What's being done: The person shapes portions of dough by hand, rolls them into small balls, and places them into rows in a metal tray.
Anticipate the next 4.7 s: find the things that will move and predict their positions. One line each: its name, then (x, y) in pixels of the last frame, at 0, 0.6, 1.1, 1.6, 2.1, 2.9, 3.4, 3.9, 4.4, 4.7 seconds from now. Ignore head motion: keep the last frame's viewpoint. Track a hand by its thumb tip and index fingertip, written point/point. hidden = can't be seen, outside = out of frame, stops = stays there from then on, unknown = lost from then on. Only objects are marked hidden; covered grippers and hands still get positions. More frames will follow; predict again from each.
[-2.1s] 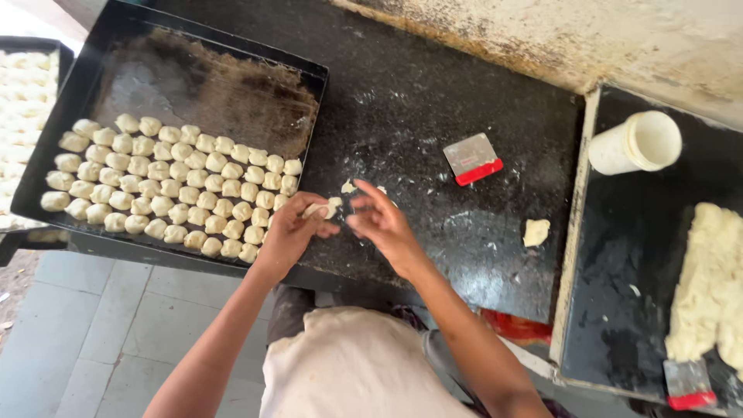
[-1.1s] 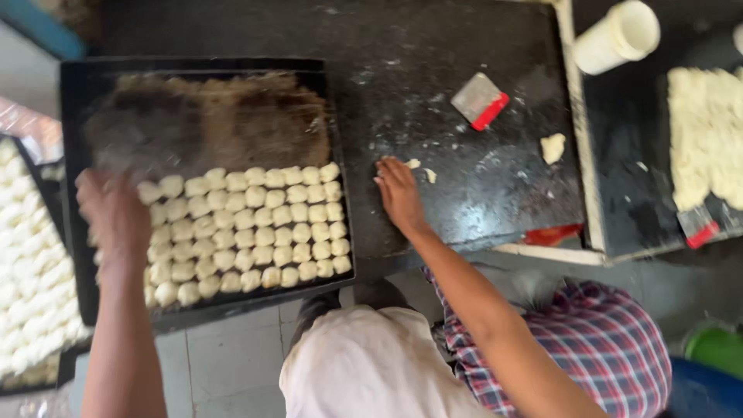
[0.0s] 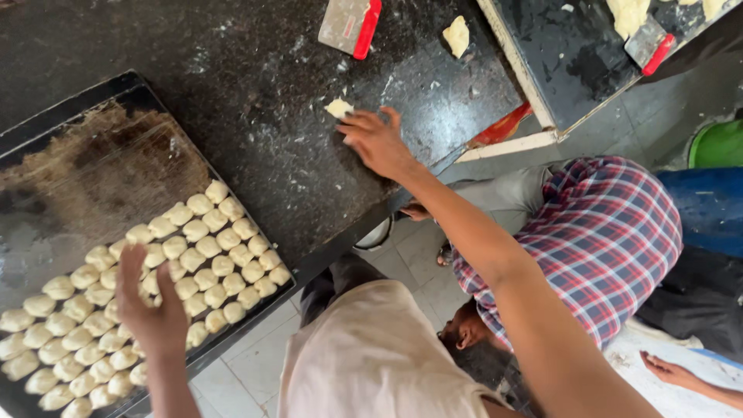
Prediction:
metal dough scraper with red handle: (349, 26) (349, 26) (349, 26) (349, 26) (329, 23) (313, 73) stops
lump of dough: (456, 36) (323, 120) (325, 171) (324, 162) (312, 161) (302, 149) (302, 182) (227, 194) (182, 260) (185, 280)
small piece of dough: hidden hidden hidden hidden hidden (328, 153) (307, 167) (279, 186) (271, 189) (271, 189)
left hand: (161, 265)/(127, 246) (276, 227)/(262, 202) (321, 184)/(314, 169) (302, 170)/(302, 152) (299, 182)/(281, 171) (304, 168)/(296, 145) (295, 191)/(298, 175) (244, 212)/(231, 198) (185, 277)/(184, 242) (178, 300)/(178, 268)
right hand: (353, 137)/(345, 122) (343, 132)/(338, 106) (331, 176)/(317, 162) (339, 160)/(326, 152) (351, 31)/(326, 19) (338, 110)/(334, 80) (313, 178)/(299, 168) (306, 217)/(289, 189) (197, 293)/(169, 296) (173, 298)/(153, 267)

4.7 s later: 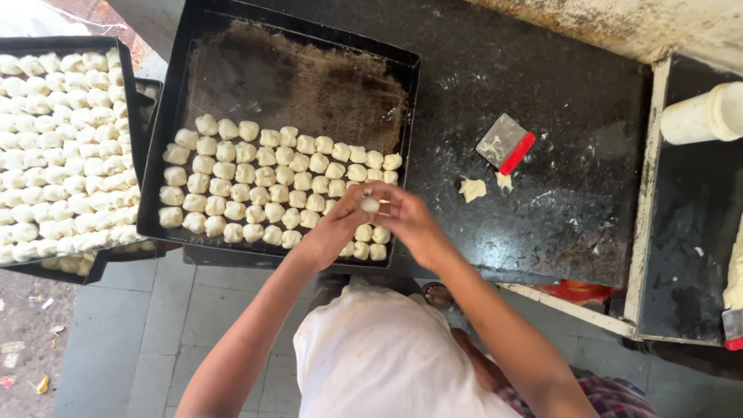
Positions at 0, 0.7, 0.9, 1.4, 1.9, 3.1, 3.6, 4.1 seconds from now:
lump of dough: (369, 204) (222, 123) stops
small piece of dough: (471, 189) (491, 193) (489, 195) (571, 221) (517, 203) (456, 181) (434, 177) hidden
left hand: (369, 212)/(378, 194) (320, 176)/(331, 150) (460, 204)/(463, 183) (540, 222)/(544, 210) (502, 212)/(498, 198) (442, 194)/(446, 174) (424, 192)/(436, 171) (402, 129)/(399, 108)
right hand: (375, 208)/(370, 181) (478, 194)/(483, 184) (491, 200)/(486, 182) (562, 220)/(566, 210) (539, 227)/(538, 194) (459, 202)/(464, 185) (445, 179)/(461, 133) (436, 141)/(431, 117)

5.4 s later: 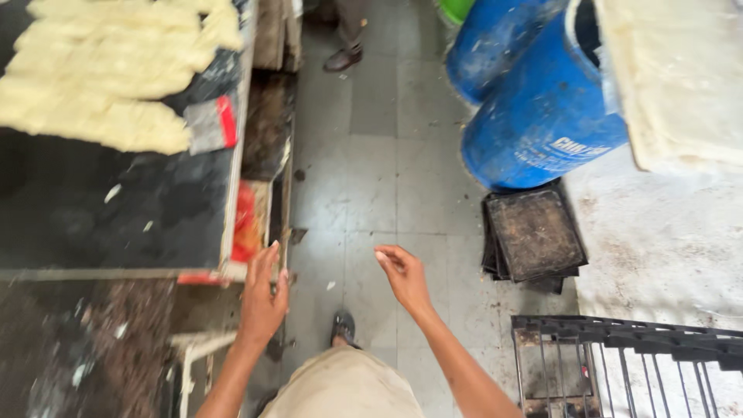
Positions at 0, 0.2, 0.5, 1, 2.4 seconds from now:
left hand: (280, 276)/(273, 248) (330, 240)/(317, 209) (331, 229)/(323, 208) (345, 161)/(342, 142) (225, 284)/(210, 246)
right hand: (374, 258)/(372, 252) (399, 234)/(395, 230) (418, 221)/(413, 213) (427, 230)/(426, 226) (336, 251)/(325, 263)

